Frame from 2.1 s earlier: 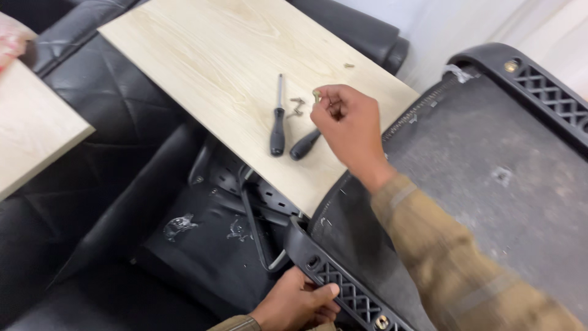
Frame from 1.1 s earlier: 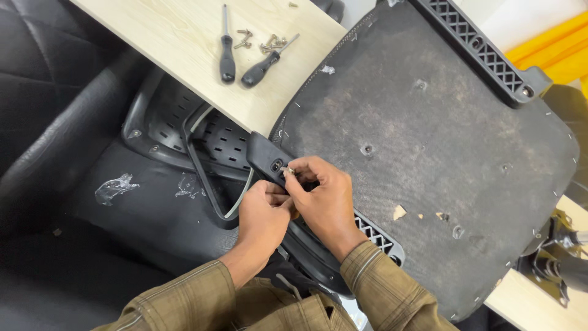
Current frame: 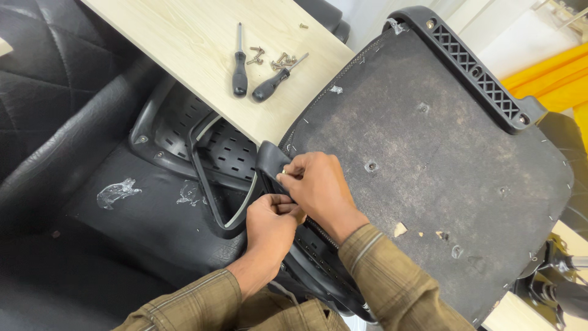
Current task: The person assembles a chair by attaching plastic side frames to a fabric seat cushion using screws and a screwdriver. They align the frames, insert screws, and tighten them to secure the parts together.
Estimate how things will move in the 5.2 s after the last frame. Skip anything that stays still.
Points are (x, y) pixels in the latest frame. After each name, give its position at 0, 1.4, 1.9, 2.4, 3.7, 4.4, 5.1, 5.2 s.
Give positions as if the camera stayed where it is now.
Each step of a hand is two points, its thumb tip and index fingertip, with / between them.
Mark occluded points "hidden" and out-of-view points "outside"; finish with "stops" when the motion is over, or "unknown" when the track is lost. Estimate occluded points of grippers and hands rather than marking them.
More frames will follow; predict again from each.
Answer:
left hand: (304, 209)/(297, 202) (310, 206)/(302, 205) (308, 206)/(300, 204) (308, 206)/(296, 202) (303, 206)/(295, 203) (302, 208)/(295, 203) (302, 201)/(294, 206) (296, 197)/(282, 202)
right hand: (284, 177)/(291, 175) (293, 177)/(295, 179) (294, 175)/(294, 177) (292, 168)/(294, 174) (281, 173)/(292, 178) (285, 180)/(294, 160) (323, 237)/(330, 192) (323, 236)/(330, 192)

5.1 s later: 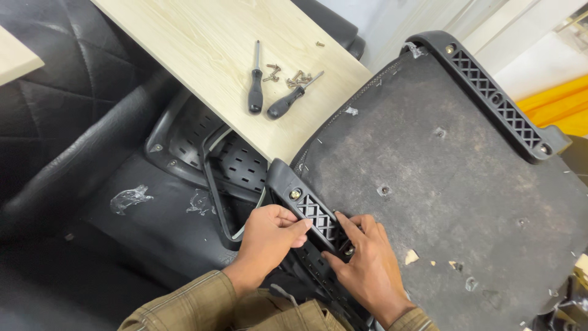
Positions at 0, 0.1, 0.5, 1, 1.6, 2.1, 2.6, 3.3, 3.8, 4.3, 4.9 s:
brass-coloured screw: (295, 194) (295, 194) (296, 193) hidden hidden (282, 194) (284, 188) stops
left hand: (307, 218)/(298, 223) (301, 214)/(286, 219) (299, 197)/(290, 191) (281, 197)/(286, 198) (293, 191)/(281, 191) (281, 201)/(281, 190) (282, 193)/(281, 185) (285, 193)/(286, 186) (283, 193)/(285, 187) (291, 188)/(288, 184) (289, 188)/(291, 187)
right hand: (326, 257)/(336, 211) (326, 256)/(335, 211) (326, 252)/(336, 210) (323, 253)/(332, 211) stops

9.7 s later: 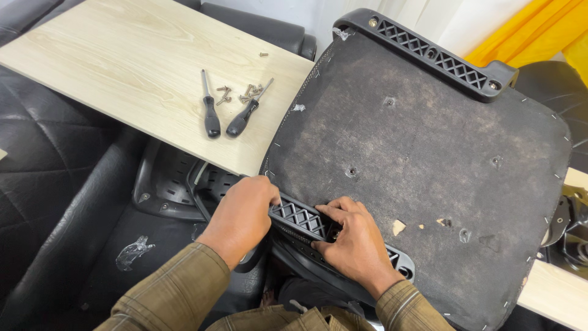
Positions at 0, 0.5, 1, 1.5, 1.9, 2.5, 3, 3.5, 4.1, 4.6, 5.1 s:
black fabric seat cushion: (413, 165) (413, 165) (413, 165) (413, 165) (413, 162) (424, 125) (415, 131) (414, 136) (417, 142) (403, 145) (402, 146)
black plastic armrest frame: (323, 235) (325, 236) (324, 236) (325, 236) (330, 235) (383, 199) (374, 204) (373, 215) (377, 222) (359, 220) (354, 221)
brass-coloured screw: hidden (273, 201) (266, 199) (266, 199) (266, 199) (298, 142) (298, 150) (299, 158) (306, 160) (287, 154) (287, 153)
left hand: (269, 202)/(273, 200) (270, 205)/(274, 201) (273, 206)/(267, 192) (271, 211)/(249, 175) (271, 208)/(264, 174) (309, 150)/(292, 151) (300, 145)/(283, 149) (295, 169)/(284, 148) (297, 147)/(294, 161) (290, 143)/(287, 155) (298, 132)/(290, 146)
right hand: (317, 248)/(316, 207) (316, 248)/(316, 206) (317, 248)/(316, 207) (319, 250)/(326, 209) (452, 277)/(527, 307) (536, 258)/(505, 259) (507, 245)/(485, 248) (508, 252)/(484, 261) (514, 257)/(488, 263) (497, 262)/(476, 270) (509, 256)/(496, 267)

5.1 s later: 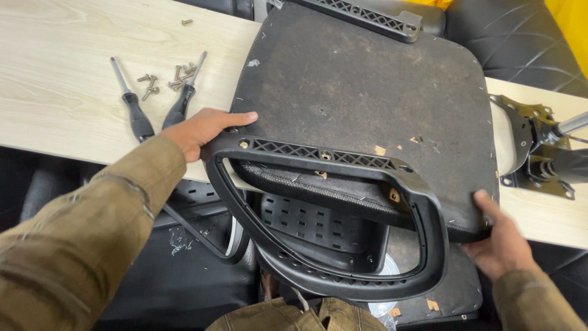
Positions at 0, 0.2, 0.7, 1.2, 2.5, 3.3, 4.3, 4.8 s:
black fabric seat cushion: (363, 106) (362, 107) (362, 99) (375, 99) (399, 50) (392, 53) (370, 64) (380, 58)
black plastic armrest frame: (329, 193) (326, 194) (323, 176) (328, 198) (449, 159) (446, 152) (448, 163) (458, 156)
brass-coloured screw: (244, 143) (241, 145) (231, 131) (243, 187) (342, 185) (357, 181) (356, 173) (351, 183)
left hand: (251, 117)/(247, 133) (257, 117)/(248, 130) (254, 108)/(250, 102) (264, 138)/(256, 122) (346, 120)/(329, 121) (354, 117)/(319, 125) (353, 104)/(319, 111) (349, 110)/(303, 118)
right hand: (475, 192)/(466, 203) (475, 176)/(470, 190) (478, 188)/(479, 188) (497, 179)/(499, 179) (569, 22)/(556, 27) (542, 36)/(541, 53) (524, 105)/(517, 122) (548, 160)/(546, 172)

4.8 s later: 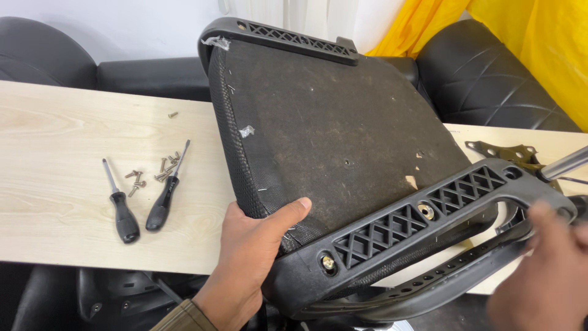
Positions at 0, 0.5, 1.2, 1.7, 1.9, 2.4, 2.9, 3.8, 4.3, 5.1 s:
black fabric seat cushion: (335, 138) (342, 139) (363, 126) (361, 116) (364, 118) (354, 129) (342, 137) (340, 146) (339, 141) (342, 151)
black plastic armrest frame: (427, 239) (436, 232) (406, 234) (463, 213) (478, 195) (477, 188) (471, 196) (470, 200) (474, 202) (479, 204)
brass-coloured screw: (328, 263) (341, 255) (317, 264) (411, 272) (450, 265) (480, 260) (474, 266) (471, 269) (471, 260) (483, 275)
left hand: (305, 201)/(267, 203) (313, 194)/(281, 202) (251, 140)/(262, 144) (289, 180)/(287, 168) (311, 194)/(304, 187) (342, 211)/(325, 210) (339, 212)/(316, 213) (290, 225)/(285, 230) (232, 169)/(212, 175) (213, 152)/(212, 148)
right hand: (530, 221)/(533, 228) (447, 218)/(433, 224) (454, 192)/(446, 194) (505, 143)/(493, 130) (520, 123)/(505, 117) (518, 107)/(471, 118) (476, 131)/(458, 144) (478, 174)/(463, 182) (459, 194)/(448, 202) (469, 191)/(449, 200)

